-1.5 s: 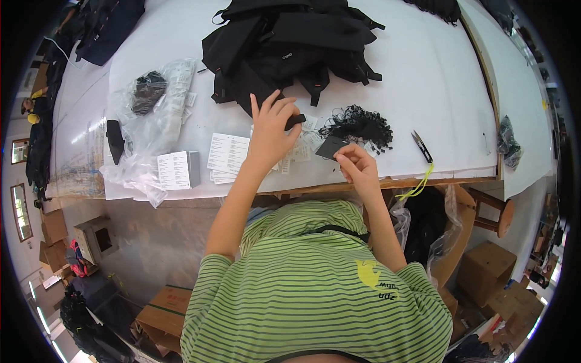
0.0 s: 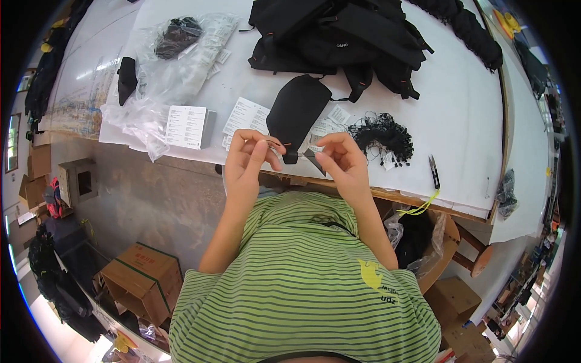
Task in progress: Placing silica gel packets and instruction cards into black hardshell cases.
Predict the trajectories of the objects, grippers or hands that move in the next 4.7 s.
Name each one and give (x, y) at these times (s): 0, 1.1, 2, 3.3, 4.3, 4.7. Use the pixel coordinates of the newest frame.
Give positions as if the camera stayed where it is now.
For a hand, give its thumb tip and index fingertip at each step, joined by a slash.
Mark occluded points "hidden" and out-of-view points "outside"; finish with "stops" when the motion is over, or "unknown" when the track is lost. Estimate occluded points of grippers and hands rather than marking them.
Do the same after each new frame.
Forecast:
black zippered case: (298, 109) (298, 109) (308, 96) (324, 105) (305, 153) (306, 173)
folded black instruction card: (314, 160) (319, 164) (332, 142) (389, 126) (374, 163) (414, 145)
left hand: (269, 143)/(268, 139) (311, 158)/(308, 155) (324, 147)/(324, 131) (309, 113)/(312, 102) (285, 163)/(280, 151) (289, 178)/(282, 167)
right hand: (314, 157)/(318, 145) (325, 145)/(324, 154) (338, 151)/(341, 157) (405, 161)/(400, 167) (360, 172)/(373, 143) (409, 149)/(404, 147)

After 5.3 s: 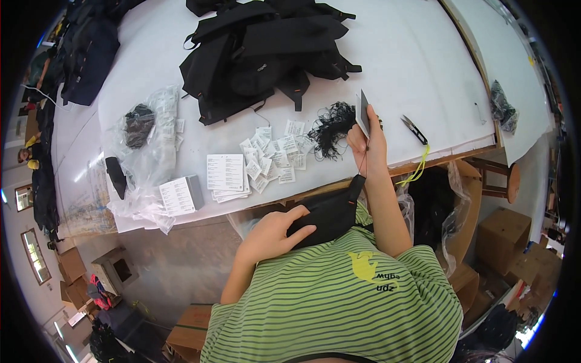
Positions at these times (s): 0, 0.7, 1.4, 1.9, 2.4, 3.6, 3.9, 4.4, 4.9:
black zippered case: (326, 214) (323, 212) (328, 169) (331, 170) (328, 172) (312, 168) (319, 167) (285, 157) (265, 167)
folded black instruction card: (364, 113) (363, 118) (341, 155) hidden hidden hidden hidden hidden hidden
left hand: (313, 230)/(306, 218) (310, 228)/(302, 216) (332, 187)/(330, 177) (332, 186)/(335, 171) (302, 155)/(301, 143) (320, 185)/(320, 174) (321, 180)/(321, 171) (290, 181)/(249, 163) (288, 185)/(276, 167)
right hand: (372, 108)/(361, 125) (371, 112)/(358, 125) (349, 161)/(351, 158) (347, 182)/(348, 164) (362, 183)/(367, 175) (342, 181)/(341, 167) (344, 177)/(344, 162) (334, 183)/(337, 174) (324, 174)/(327, 181)

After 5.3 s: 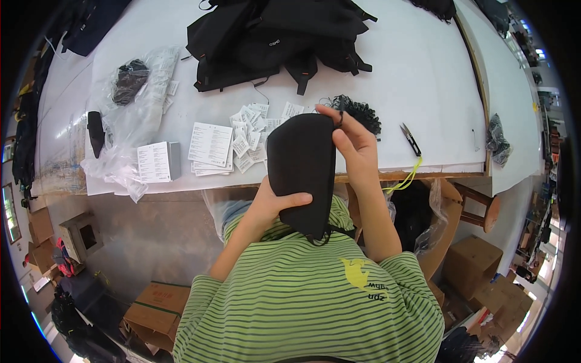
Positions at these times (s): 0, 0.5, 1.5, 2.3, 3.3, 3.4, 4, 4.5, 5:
black zippered case: (302, 169) (285, 148) (281, 138) (302, 166) (254, 126) (260, 119) (289, 138) (298, 144) (352, 85)
left hand: (309, 195)/(305, 165) (297, 166)/(296, 152) (283, 146)/(290, 138) (305, 176)/(310, 160) (248, 127)/(268, 123) (249, 127)/(267, 114) (262, 141)/(241, 117) (239, 138)/(230, 124) (298, 202)/(314, 198)
right hand: (326, 135)/(322, 124) (315, 154)/(318, 149) (302, 178)/(305, 174) (329, 129)/(334, 125) (310, 164)/(314, 149) (304, 179)/(310, 150) (329, 152)/(330, 134) (340, 140)/(342, 131) (396, 97)/(392, 96)

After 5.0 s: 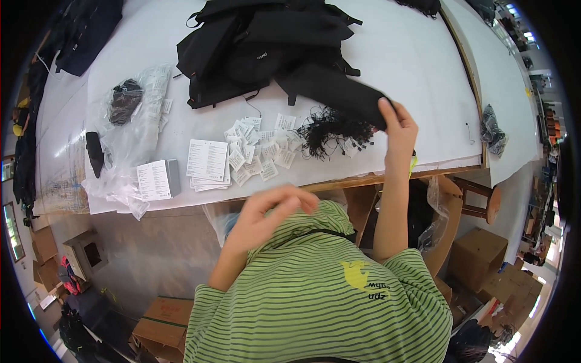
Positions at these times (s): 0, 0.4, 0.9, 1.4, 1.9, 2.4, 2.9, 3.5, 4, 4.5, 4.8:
black zippered case: (340, 93) (390, 66) (378, 70) stops
black and white instruction card: (207, 159) (207, 159) (207, 159) (193, 167) (198, 177) (222, 177) (234, 175) (237, 175) (255, 171) (259, 169) (258, 177)
thin black tag string: hidden hidden hidden hidden (320, 112) (385, 88) (338, 167) (334, 164) (308, 170) (290, 160) (293, 159)
left hand: (294, 212)/(310, 207) (194, 168)/(181, 158) (207, 173)/(182, 161) (192, 176)/(184, 173) (198, 175)/(187, 162) (220, 178)/(215, 172) (229, 171)/(228, 156) (235, 174)/(232, 162) (250, 171)/(245, 157) (280, 176)/(265, 156) (272, 172)/(267, 168)
right hand: (384, 101)/(381, 100) (398, 85)/(405, 86) (385, 91)/(399, 91) (308, 122)/(310, 116) (308, 118)/(311, 116) (383, 86)/(378, 83) (345, 164)/(344, 164) (351, 152)/(352, 149) (307, 175)/(310, 168) (284, 162)/(286, 160) (284, 160)/(288, 158)

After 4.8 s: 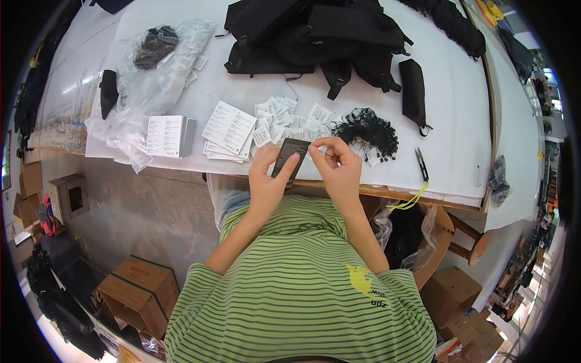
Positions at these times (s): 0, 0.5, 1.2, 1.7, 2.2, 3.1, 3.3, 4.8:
black and white instruction card: (290, 159) (301, 167) (320, 147) (356, 145) (321, 166) (315, 172) (314, 171) (303, 181)
black zippered case: (337, 74) (337, 74) (337, 74) (337, 84) (335, 114) (331, 116) (331, 114) (325, 116)
thin black tag string: (321, 151) (318, 159) (325, 153) (354, 163) (332, 154) (323, 155) (316, 152) (292, 160)
left hand: (295, 159)/(291, 153) (297, 169)/(302, 158) (321, 139)/(320, 137) (338, 116)/(331, 111) (326, 155)/(330, 147) (315, 155)/(312, 152) (312, 155)/(308, 152) (288, 143)/(290, 142)
right hand: (312, 149)/(316, 148) (318, 162)/(320, 155) (326, 166)/(325, 165) (354, 153)/(353, 154) (333, 163)/(335, 158) (331, 161)/(329, 153) (319, 162)/(318, 151) (298, 174)/(300, 166)

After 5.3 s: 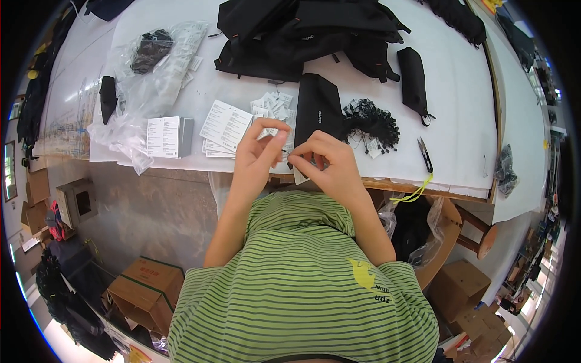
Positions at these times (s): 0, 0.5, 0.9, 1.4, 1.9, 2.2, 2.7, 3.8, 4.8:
black and white instruction card: (300, 173) (303, 169) (300, 175) (301, 174) (319, 170) (318, 172) (308, 184) (315, 183) (330, 200)
black zippered case: (319, 106) (319, 106) (319, 106) (319, 106) (319, 106) (319, 106) (319, 106) (320, 108) (310, 146)
thin black tag string: (286, 152) (292, 143) (284, 156) (293, 159) (309, 155) (307, 156) (301, 165) hidden hidden
left hand: (281, 135)/(281, 132) (282, 138)/(284, 136) (268, 136)/(273, 141) (282, 146)/(286, 155) (301, 155)/(303, 159) (300, 155)/(300, 159) (300, 168)/(294, 157) (338, 224)/(341, 218) (295, 166)/(301, 158)
right hand: (293, 161)/(297, 156) (297, 151)/(301, 143) (301, 166)/(305, 159) (301, 165)/(305, 161) (316, 149)/(314, 147) (314, 151)/(310, 149) (303, 165)/(300, 162) (310, 145)/(319, 123) (339, 157)/(337, 147)

